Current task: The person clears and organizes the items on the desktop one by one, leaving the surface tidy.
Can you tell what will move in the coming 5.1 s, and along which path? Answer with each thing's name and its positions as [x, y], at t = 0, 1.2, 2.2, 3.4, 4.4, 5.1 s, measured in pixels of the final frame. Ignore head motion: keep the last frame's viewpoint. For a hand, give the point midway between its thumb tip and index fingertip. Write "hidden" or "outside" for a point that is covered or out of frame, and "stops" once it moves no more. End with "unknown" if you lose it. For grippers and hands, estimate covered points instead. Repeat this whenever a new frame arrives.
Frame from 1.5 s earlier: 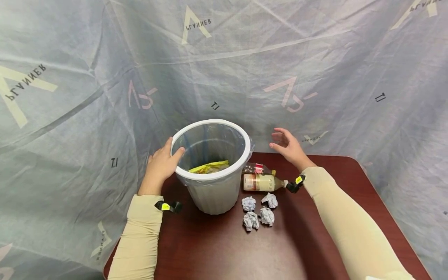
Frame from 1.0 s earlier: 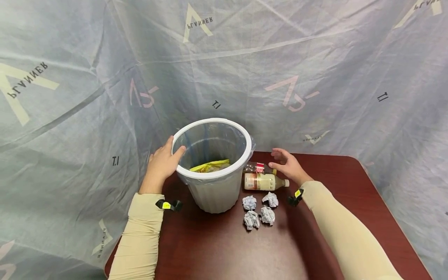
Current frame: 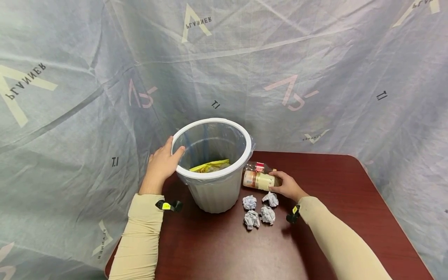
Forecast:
tea bottle with cream label: [262, 181] [267, 164] [269, 130] [248, 115] [219, 123] [217, 158]
right hand: [270, 181] [275, 165] [278, 131] [257, 114] [228, 121] [247, 115]

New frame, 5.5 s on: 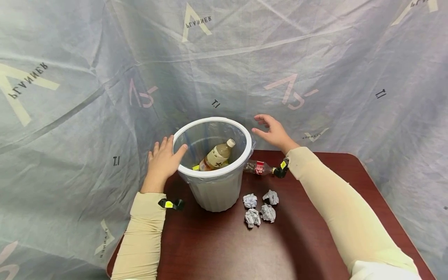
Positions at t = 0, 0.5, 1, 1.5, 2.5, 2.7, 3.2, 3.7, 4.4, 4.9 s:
clear bottle with red label: [259, 167] [259, 167] [259, 167] [259, 167] [259, 168] [259, 168] [259, 167] [261, 158] [266, 135] [266, 122]
right hand: [254, 124] [260, 139] [263, 152] [264, 162] [266, 169] [267, 169] [267, 168] [270, 157] [275, 135] [276, 123]

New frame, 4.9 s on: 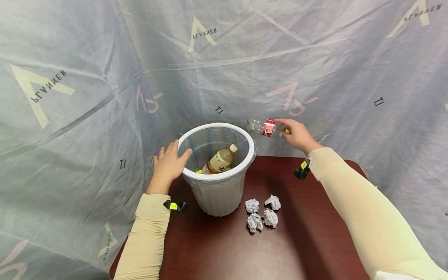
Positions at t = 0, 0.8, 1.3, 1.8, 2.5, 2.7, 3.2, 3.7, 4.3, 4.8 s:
clear bottle with red label: [268, 128] [259, 121] [244, 125] [232, 126] [209, 167] stops
right hand: [278, 128] [269, 120] [254, 122] [243, 124] [238, 123] [245, 121] [269, 140] [273, 169] [271, 189] [271, 196]

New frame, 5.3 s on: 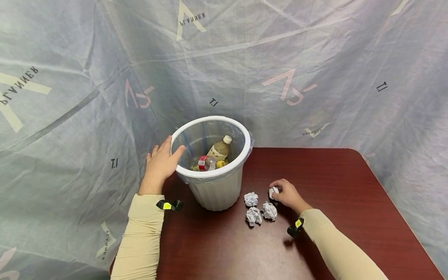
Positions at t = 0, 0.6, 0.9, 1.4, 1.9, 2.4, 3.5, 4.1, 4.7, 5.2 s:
crumpled white paper ball: [274, 194] [278, 173] [277, 161] [272, 136] [256, 119] [241, 121] [232, 156] stops
right hand: [273, 191] [277, 172] [277, 160] [271, 134] [255, 118] [239, 120] [258, 122] [266, 163] [267, 191] [268, 207]

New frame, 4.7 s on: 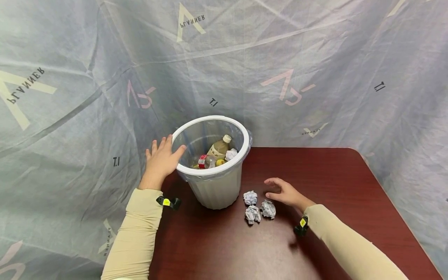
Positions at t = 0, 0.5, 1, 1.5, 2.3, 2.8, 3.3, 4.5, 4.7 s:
crumpled white paper ball: [268, 209] [268, 209] [271, 204] [276, 176] [273, 135] [256, 115] [234, 119] [224, 151] [224, 151]
right hand: [266, 189] [267, 205] [269, 204] [276, 176] [272, 134] [254, 116] [231, 119] [251, 120] [255, 133]

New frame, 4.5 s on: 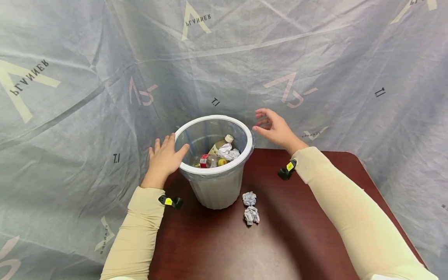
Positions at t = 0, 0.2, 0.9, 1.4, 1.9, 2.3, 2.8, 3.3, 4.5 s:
crumpled white paper ball: [249, 198] [249, 198] [249, 198] [249, 198] [249, 199] [252, 194] [260, 166] [261, 144] [237, 122]
right hand: [254, 121] [257, 134] [253, 177] [250, 194] [250, 198] [253, 193] [261, 166] [263, 143] [239, 121]

